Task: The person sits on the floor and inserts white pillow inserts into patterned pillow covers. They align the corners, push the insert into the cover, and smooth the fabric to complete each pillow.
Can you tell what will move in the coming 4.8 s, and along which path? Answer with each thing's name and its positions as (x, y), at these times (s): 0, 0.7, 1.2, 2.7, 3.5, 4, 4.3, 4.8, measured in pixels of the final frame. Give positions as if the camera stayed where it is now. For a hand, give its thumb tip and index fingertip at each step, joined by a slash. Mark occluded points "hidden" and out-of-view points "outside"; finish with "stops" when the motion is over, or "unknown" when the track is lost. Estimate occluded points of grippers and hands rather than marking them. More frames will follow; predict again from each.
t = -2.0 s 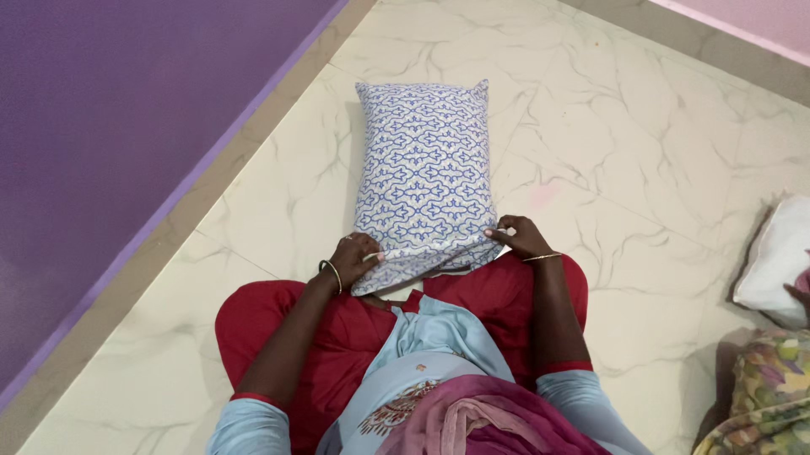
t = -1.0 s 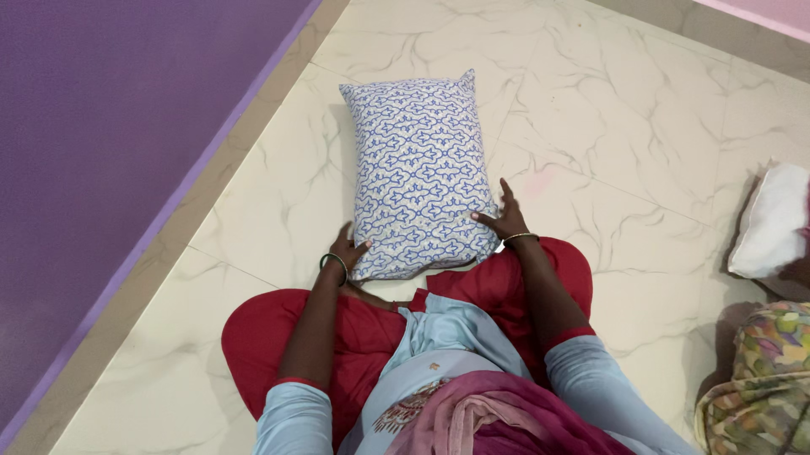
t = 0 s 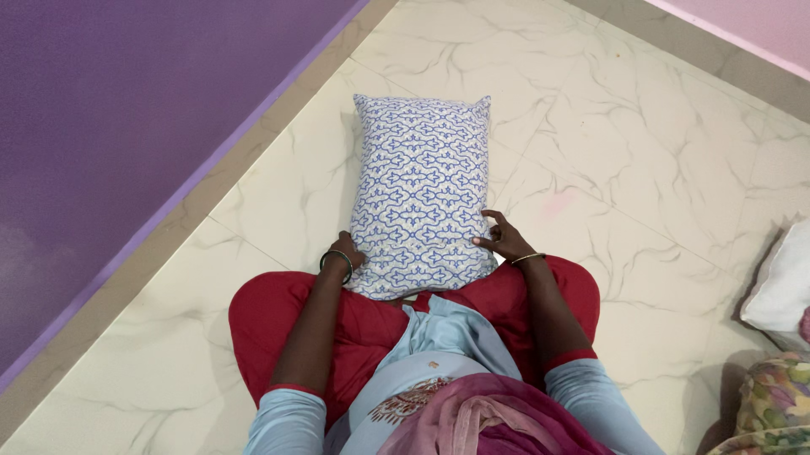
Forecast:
left hand: (361, 256)/(345, 238) (363, 256)/(344, 238) (361, 250)/(344, 231) (360, 238)/(344, 221) (420, 212)/(383, 186) (414, 258)/(396, 220) (416, 245)/(394, 206) (413, 266)/(388, 210)
right hand: (474, 243)/(484, 213) (470, 253)/(483, 211) (467, 253)/(483, 215) (461, 247)/(483, 195) (405, 289)/(417, 266) (400, 246)/(403, 203) (408, 236)/(407, 203) (413, 231)/(408, 197)

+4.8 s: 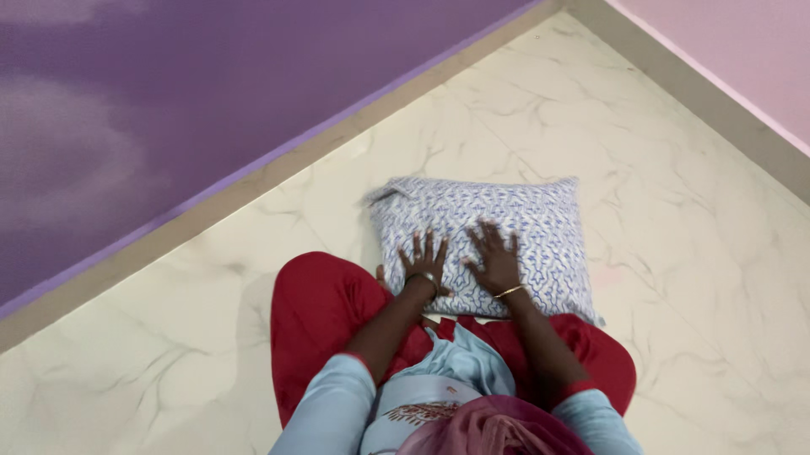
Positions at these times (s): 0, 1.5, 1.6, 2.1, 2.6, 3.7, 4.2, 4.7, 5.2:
blue and white patterned pillow: (483, 245) (484, 255) (486, 254) (487, 250) (484, 247) (485, 244) (484, 249) (599, 245) (681, 329)
white pillow insert: hidden hidden hidden hidden hidden hidden (177, 385) (179, 361) (182, 340)
pink patterned pillow cover: hidden hidden hidden hidden hidden hidden (118, 420) (162, 358) (196, 310)
left hand: (450, 295)/(444, 235) (432, 306)/(441, 245) (446, 296)/(455, 237) (436, 296)/(445, 246) (436, 300)/(446, 251) (461, 269)/(454, 232) (407, 270)/(384, 234) unknown
right hand: (462, 261)/(468, 228) (472, 262)/(491, 238) (474, 258)/(493, 235) (463, 262)/(485, 232) (488, 255)/(512, 232) (464, 272)/(490, 245) (459, 311)/(462, 263) (590, 277)/(595, 234) (622, 346)/(668, 306)

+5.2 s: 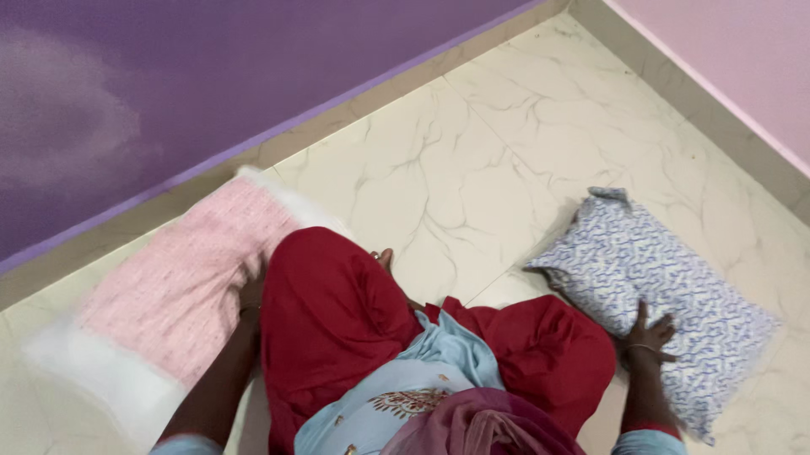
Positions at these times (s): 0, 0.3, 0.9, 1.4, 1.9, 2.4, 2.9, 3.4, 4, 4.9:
blue and white patterned pillow: (656, 303) (666, 319) (653, 283) stops
white pillow insert: (171, 310) (283, 208) (356, 188) (455, 207) (453, 200) (451, 193) stops
pink patterned pillow cover: (187, 278) (303, 186) (369, 188) (475, 205) (469, 197) (469, 198) (471, 197) (506, 207) (478, 216) (471, 216)
left hand: (301, 285)/(277, 251) (310, 231)/(301, 199) (310, 220)/(288, 178) (409, 225)/(392, 191) (401, 220)/(390, 207) (401, 212)/(403, 206) (394, 211)/(404, 215) (405, 226)/(406, 217) (385, 210)/(396, 208) (400, 219)/(401, 218)
right hand: (600, 327)/(644, 290) (634, 336)/(672, 309) (464, 252)/(480, 226) (506, 267)/(543, 258) (499, 271)/(532, 253) (423, 257)/(439, 228) (449, 214)/(447, 212) (528, 250)/(523, 246) (409, 272)/(408, 255) (442, 261)/(449, 249)

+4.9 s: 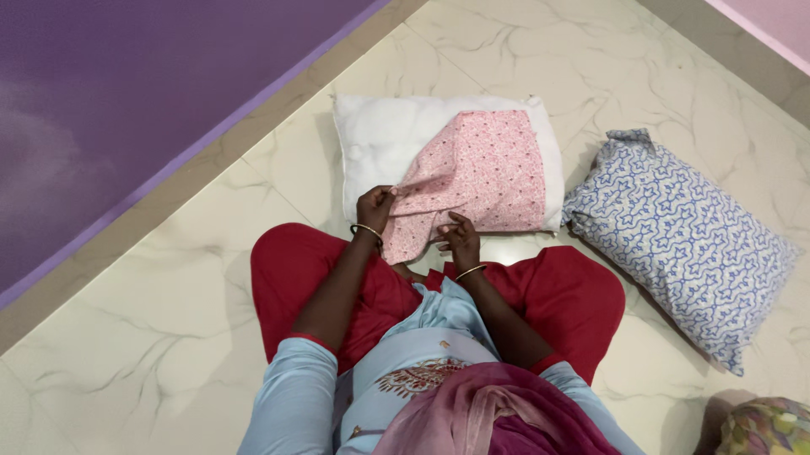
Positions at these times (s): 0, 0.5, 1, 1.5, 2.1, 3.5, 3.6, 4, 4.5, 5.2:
white pillow insert: (437, 162) (437, 162) (437, 162) (437, 162) (437, 162) (568, 300) (562, 294) (567, 283) (570, 287) (565, 281)
pink patterned pillow cover: (468, 177) (448, 177) (456, 190) (444, 203) (384, 180) (335, 194) (337, 193) (338, 192) (340, 196) (391, 155)
left hand: (394, 192)/(395, 190) (378, 181)/(382, 179) (367, 180)/(365, 177) (459, 310)/(450, 254) (273, 158)/(278, 154) (408, 236)/(408, 202) (402, 238)/(407, 204) (389, 226)/(391, 219) (378, 209)/(349, 185) (417, 196)/(422, 156)
right hand: (446, 228)/(451, 213) (460, 184)/(457, 181) (538, 263)/(533, 245) (504, 161)/(519, 145) (483, 210)/(489, 192) (522, 271)/(532, 244) (472, 209)/(469, 186) (452, 217)/(474, 157) (460, 236)/(476, 180) (497, 252)/(536, 198)

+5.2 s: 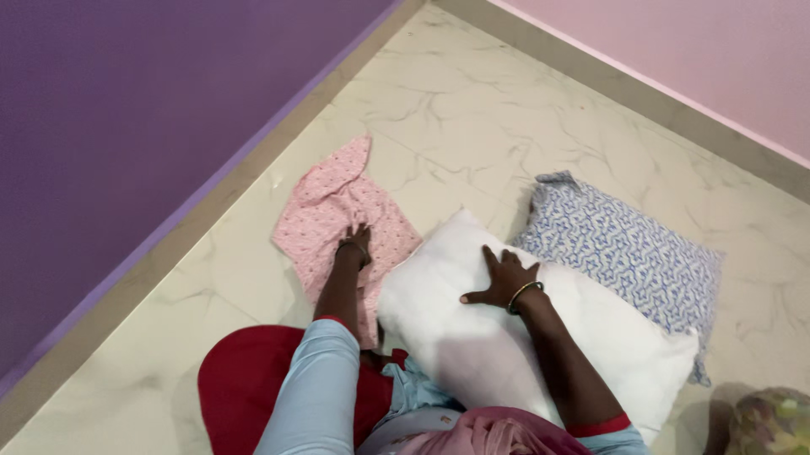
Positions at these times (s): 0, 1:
left hand: (375, 262)/(372, 222) (358, 286)/(351, 260)
right hand: (463, 308)/(486, 246) (462, 312)/(466, 256)

